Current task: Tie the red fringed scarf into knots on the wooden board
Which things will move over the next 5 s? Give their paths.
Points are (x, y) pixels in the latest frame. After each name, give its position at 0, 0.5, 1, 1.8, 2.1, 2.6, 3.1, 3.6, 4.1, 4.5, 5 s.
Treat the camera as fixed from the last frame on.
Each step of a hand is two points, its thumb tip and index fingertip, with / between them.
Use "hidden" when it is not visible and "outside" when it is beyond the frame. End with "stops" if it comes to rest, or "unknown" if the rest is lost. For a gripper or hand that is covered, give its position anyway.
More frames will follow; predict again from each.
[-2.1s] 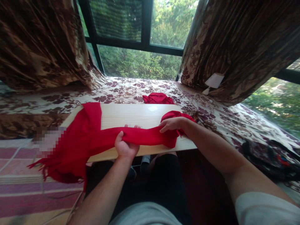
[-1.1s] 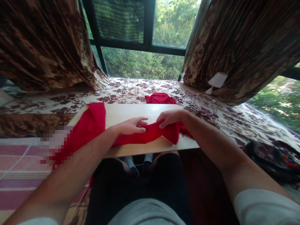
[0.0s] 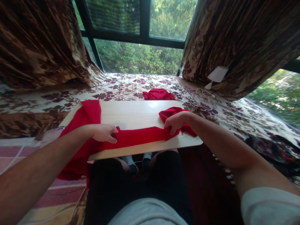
red fringed scarf: (134, 137) (133, 137) (133, 135) (132, 135) (132, 135) (132, 131) (131, 130) (136, 129) (136, 128) (135, 126) (132, 125)
left hand: (117, 143)/(115, 145) (121, 135)/(116, 138) (119, 134)/(117, 131) (118, 132)/(115, 135) (118, 132)/(113, 136) (118, 129)/(114, 131) (118, 127)/(117, 123) (132, 134)/(132, 123) (136, 123)/(141, 118) (130, 121)/(133, 119) (124, 118)/(129, 116)
right hand: (173, 136)/(170, 135) (169, 131)/(169, 130) (164, 129)/(164, 128) (163, 133)/(157, 128) (174, 132)/(169, 129) (170, 114)/(171, 111) (168, 113)/(169, 112) (156, 110)/(157, 107) (138, 119)/(140, 117) (173, 116)/(172, 114) (186, 89)/(188, 88)

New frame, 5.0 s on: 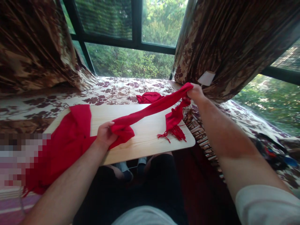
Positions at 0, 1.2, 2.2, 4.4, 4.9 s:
right hand: (178, 93)/(179, 92) (155, 124)/(157, 124) (156, 123)/(160, 126) (170, 121)/(171, 120) (169, 117)/(172, 119)

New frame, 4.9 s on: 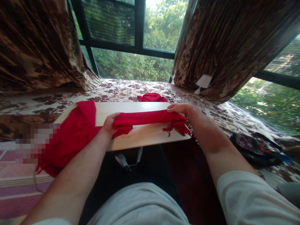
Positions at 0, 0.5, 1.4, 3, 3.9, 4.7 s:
red fringed scarf: (125, 122) (130, 123) (130, 123) (119, 130) (118, 131) (129, 126)
left hand: (121, 115)/(124, 113) (126, 116)/(128, 112) (127, 117)/(129, 113) (108, 129)/(102, 124) (106, 132)/(96, 131) (123, 128)/(124, 121)
right hand: (167, 112)/(170, 114) (157, 115)/(157, 114) (139, 123)/(138, 122) (164, 124)/(163, 122) (164, 124)/(162, 122) (160, 110)/(162, 109)

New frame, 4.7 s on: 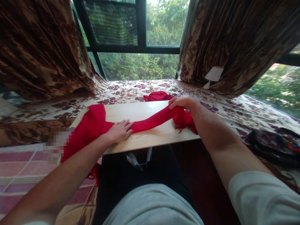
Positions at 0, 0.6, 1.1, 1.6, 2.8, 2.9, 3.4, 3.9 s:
red fringed scarf: (137, 127) (146, 125) (146, 126) (144, 126) (140, 122) (141, 122) (135, 123) (134, 124)
left hand: (132, 130)/(133, 122) (143, 124)/(142, 117) (141, 124)/(141, 122) (139, 123)/(140, 122) (136, 118)/(129, 107) (134, 118)/(130, 108) (124, 124)/(125, 112) (122, 126)/(123, 114)
right hand: (168, 110)/(170, 109) (171, 112)/(172, 110) (174, 118)/(175, 118) (174, 117)/(175, 116) (129, 106)/(131, 110) (129, 106)/(132, 109) (150, 121)/(151, 119) (161, 126)/(159, 121)

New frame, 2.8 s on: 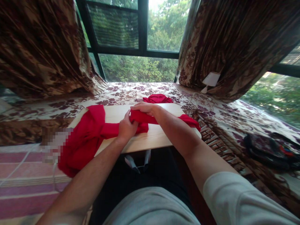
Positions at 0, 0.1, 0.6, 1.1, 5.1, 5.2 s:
red fringed scarf: (141, 124) (141, 124) (135, 124) (133, 125) (130, 125) (130, 126)
left hand: (137, 120)/(130, 109) (135, 120)/(131, 110) (124, 125)/(125, 114) (122, 127)/(124, 116) (117, 127)/(114, 119) (117, 127)/(115, 119)
right hand: (129, 108)/(132, 112) (130, 108)/(132, 111) (150, 123)/(151, 122) (161, 128)/(159, 123) (150, 126)/(148, 122) (149, 123)/(150, 121)

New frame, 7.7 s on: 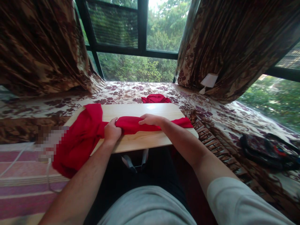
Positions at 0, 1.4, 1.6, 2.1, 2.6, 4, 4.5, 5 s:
red fringed scarf: (129, 125) (129, 125) (129, 125) (130, 125) (137, 125) (138, 125) stops
left hand: (118, 127)/(118, 117) (117, 127)/(120, 117) (116, 127)/(119, 117) (117, 128)/(118, 118) (133, 125)/(133, 118) (134, 131)/(131, 120) stops
right hand: (139, 124)/(140, 124) (156, 125)/(156, 125) (161, 124)/(161, 124) (162, 123)/(165, 123) (163, 124)/(163, 123) (191, 132)/(188, 129) (195, 128)/(193, 127) (191, 120)/(192, 121)

